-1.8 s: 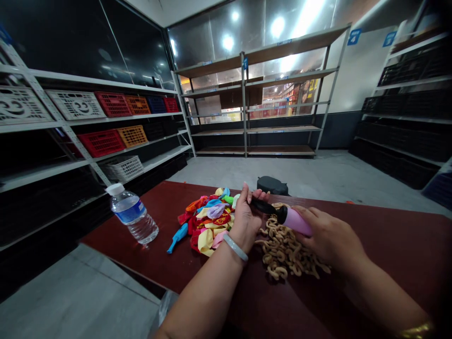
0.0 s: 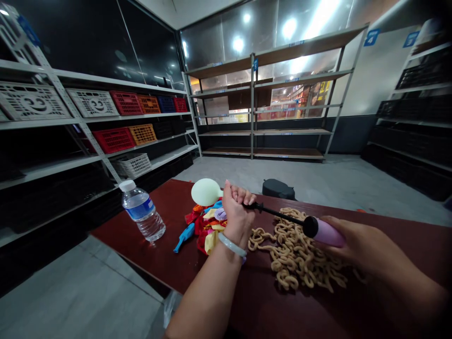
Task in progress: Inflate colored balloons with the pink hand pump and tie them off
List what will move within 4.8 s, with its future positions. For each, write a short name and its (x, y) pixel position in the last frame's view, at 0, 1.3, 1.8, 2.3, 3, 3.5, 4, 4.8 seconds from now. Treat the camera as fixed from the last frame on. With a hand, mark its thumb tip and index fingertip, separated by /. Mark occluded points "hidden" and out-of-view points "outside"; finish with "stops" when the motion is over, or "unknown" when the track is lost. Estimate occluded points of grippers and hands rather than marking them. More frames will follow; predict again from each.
pink hand pump: (319, 230) (313, 232) (308, 230) (320, 234) (326, 228) (314, 236) (325, 226) (315, 233)
pale mint balloon: (206, 192) (217, 194) (209, 191) (218, 196) (200, 193) (231, 202) (200, 193) (215, 190)
left hand: (229, 179)/(235, 198) (242, 184)/(252, 201) (237, 181)/(247, 201) (246, 186)/(255, 204) (228, 177)/(236, 195) (264, 192)/(273, 213) (230, 177)/(237, 196) (248, 182)/(257, 203)
right hand: (318, 242)/(313, 221) (310, 239)/(312, 220) (304, 236)/(302, 212) (314, 235)/(314, 216) (323, 233)/(323, 214) (304, 240)/(305, 218) (321, 232)/(321, 213) (308, 238)/(305, 216)

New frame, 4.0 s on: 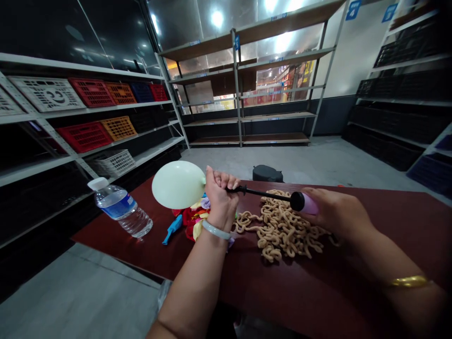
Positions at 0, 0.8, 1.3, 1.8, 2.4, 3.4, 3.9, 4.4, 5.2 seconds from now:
pink hand pump: (304, 202) (295, 210) (301, 210) (296, 210) (305, 211) (301, 219) (302, 212) (299, 216) (310, 208)
pale mint balloon: (178, 185) (194, 180) (198, 184) (193, 180) (202, 188) (204, 186) (171, 179) (203, 180) (183, 181)
left hand: (210, 165)/(218, 184) (228, 168)/(238, 188) (228, 171)/(240, 190) (229, 170)/(238, 189) (240, 174)/(251, 194) (244, 173)/(254, 195) (221, 166)/(234, 190) (242, 173)/(251, 194) (221, 167)/(232, 187)
right hand: (300, 208)/(301, 191) (288, 215)/(286, 195) (296, 215)/(296, 195) (289, 216)/(286, 194) (289, 212)/(294, 197) (288, 221)/(289, 207) (290, 215)/(288, 195) (286, 216)/(288, 202) (298, 211)/(300, 196)

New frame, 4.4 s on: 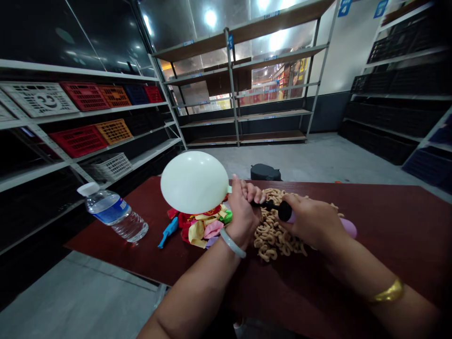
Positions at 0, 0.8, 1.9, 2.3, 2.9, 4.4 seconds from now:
pink hand pump: (294, 215) (304, 206) (300, 211) (290, 218) (300, 209) (292, 218)
pale mint balloon: (195, 182) (175, 184) (180, 185) (198, 190) (168, 190) (197, 188)
left hand: (234, 174)/(245, 195) (214, 168)/(225, 188) (220, 170)/(232, 189) (247, 177)/(257, 202) (214, 169)/(224, 187) (246, 180)/(260, 204)
right hand: (281, 216)/(283, 201) (293, 209)/(294, 194) (289, 213)/(291, 197) (274, 219)/(276, 203) (291, 212)/(292, 195) (278, 220)/(280, 203)

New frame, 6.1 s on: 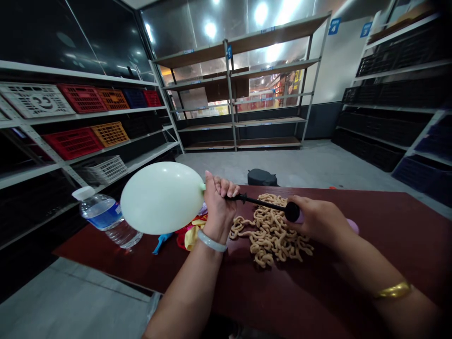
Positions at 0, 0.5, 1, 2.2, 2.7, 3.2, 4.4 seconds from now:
pink hand pump: (299, 215) (289, 223) (289, 219) (355, 231) stops
pale mint balloon: (162, 197) (191, 196) (183, 187) (289, 167) (324, 158) (309, 158) (250, 165)
tan rope: (277, 234) (277, 234) (277, 234) (277, 234) (277, 234) (277, 234) (289, 227)
left hand: (210, 171)/(219, 191) (240, 183)/(253, 204) (224, 179)/(237, 189) unknown
right hand: (287, 217)/(288, 200) (272, 227)/(270, 203) (279, 219)/(277, 201) (280, 211)/(275, 198) unknown

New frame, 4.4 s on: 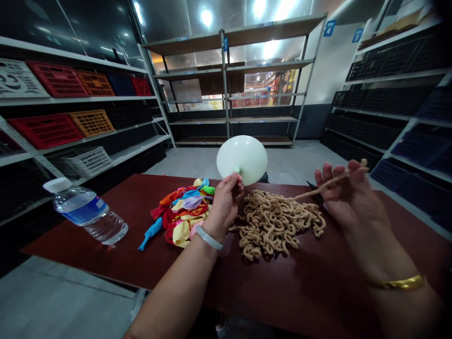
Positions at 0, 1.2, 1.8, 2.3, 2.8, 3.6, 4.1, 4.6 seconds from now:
pale mint balloon: (242, 160) (264, 169) (244, 158) (343, 163) (238, 140) (269, 161) (252, 159) (258, 156)
tan rope: (277, 220) (265, 226) (259, 232) (263, 232) (264, 232) (265, 231) (268, 229) (269, 230)
left hand: (239, 174)/(241, 180) (258, 186)/(259, 193) (263, 193)/(261, 194) (272, 205)/(270, 201) (260, 192)/(256, 190) (262, 186)/(268, 189) (265, 193)/(272, 194) (267, 192)/(274, 193)
right hand: (360, 166)/(354, 166) (262, 185)/(260, 185) (255, 192)/(249, 200) (261, 206)/(261, 200) unknown

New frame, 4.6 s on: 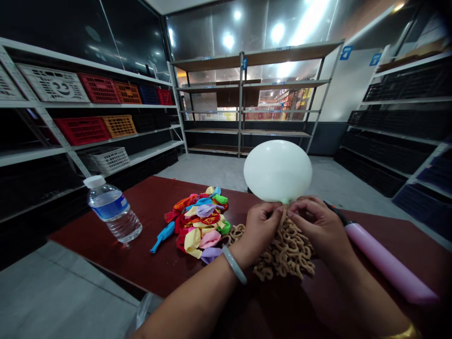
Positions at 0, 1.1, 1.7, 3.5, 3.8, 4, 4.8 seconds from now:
pink hand pump: (376, 253) (376, 253) (376, 253) (376, 253) (376, 253) (376, 253) (319, 225)
bright green balloon: (220, 199) (220, 199) (220, 199) (252, 185) (277, 197) (289, 204) (244, 191)
left hand: (285, 209)/(293, 210) (289, 211)/(291, 215) (288, 213)/(292, 220) (246, 189)/(240, 179) (265, 194)/(279, 200) (289, 219)/(291, 222) (248, 189)/(251, 189)
right hand: (290, 212)/(291, 212) (288, 214)/(290, 213) (299, 202)/(298, 204) (251, 181)/(254, 182) (277, 191)/(279, 191) (286, 196)/(289, 197) unknown

